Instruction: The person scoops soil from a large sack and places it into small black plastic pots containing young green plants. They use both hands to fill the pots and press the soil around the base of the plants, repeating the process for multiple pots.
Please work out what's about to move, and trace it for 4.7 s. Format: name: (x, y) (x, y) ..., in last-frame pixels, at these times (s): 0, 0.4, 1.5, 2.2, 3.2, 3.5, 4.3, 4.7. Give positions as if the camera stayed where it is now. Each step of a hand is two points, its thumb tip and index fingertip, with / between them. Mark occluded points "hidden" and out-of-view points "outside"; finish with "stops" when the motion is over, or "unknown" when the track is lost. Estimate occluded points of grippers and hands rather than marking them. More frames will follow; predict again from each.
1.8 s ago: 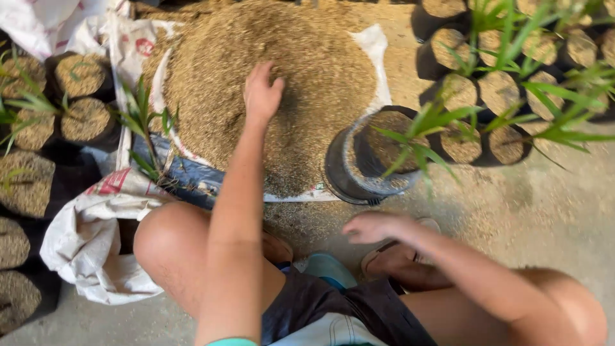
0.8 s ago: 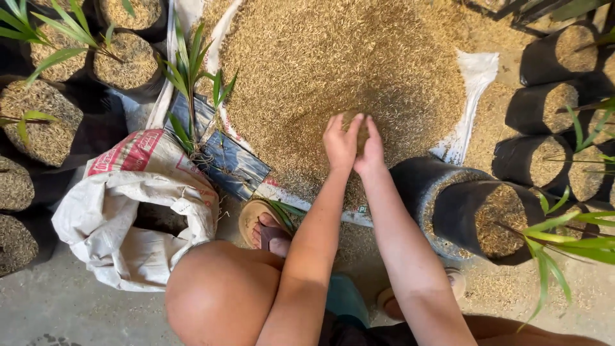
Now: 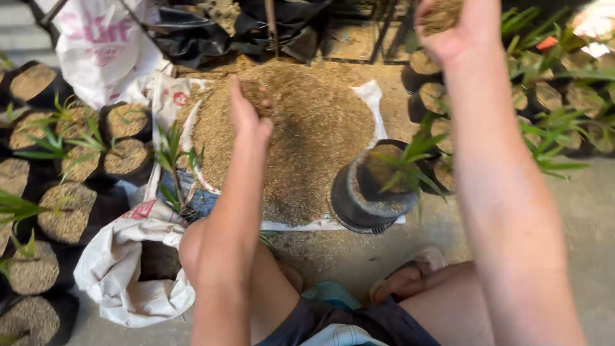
handful of brown soil mix: (257, 98) (312, 124) (388, 150) hidden hidden hidden hidden hidden
handful of brown soil mix: (440, 15) (453, 144) hidden hidden hidden hidden hidden hidden
left hand: (236, 75)/(251, 81) (303, 98)/(313, 109) (398, 145)/(396, 142) (392, 160)/(398, 143) (403, 157)/(415, 143) (381, 150)/(397, 145) (390, 169)/(390, 167) (391, 176)/(394, 164)
right hand: outside (459, 118)/(457, 127) (398, 149)/(400, 159) (403, 155)/(399, 149) (411, 147)/(404, 140) (425, 164)/(416, 157) (414, 176)/(403, 163) (410, 178)/(403, 160)

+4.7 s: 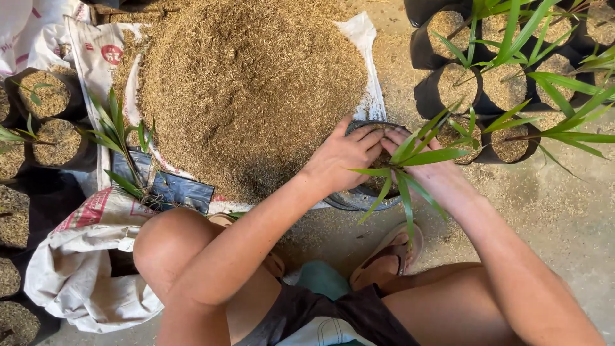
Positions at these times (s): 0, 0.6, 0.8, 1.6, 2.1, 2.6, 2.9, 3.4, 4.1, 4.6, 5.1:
left hand: (371, 169)/(376, 153) (365, 177)/(362, 173) (360, 170)/(358, 166) (367, 195)/(363, 183) (376, 171)/(381, 147) (373, 180)/(376, 161) (362, 206)/(371, 178) (348, 182)/(358, 181) (367, 184)/(370, 174) (380, 163)/(388, 148) (359, 157)/(363, 158)
right hand: (395, 172)/(387, 147) (409, 174)/(403, 170) (409, 179)/(390, 171) (420, 194)/(403, 176) (404, 164)/(388, 143) (401, 177)/(389, 167) (389, 193)/(386, 181) (395, 211)/(394, 202) (402, 194)/(404, 186) (399, 170)/(396, 169) (403, 166)/(403, 169)

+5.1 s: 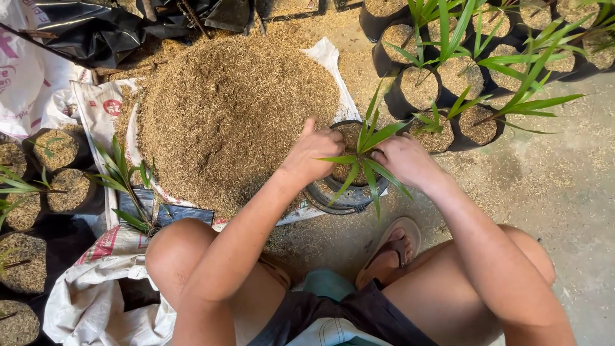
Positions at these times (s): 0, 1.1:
left hand: (331, 155)/(335, 156) (370, 206)/(374, 177)
right hand: (373, 158)/(376, 161) (378, 153)/(390, 156)

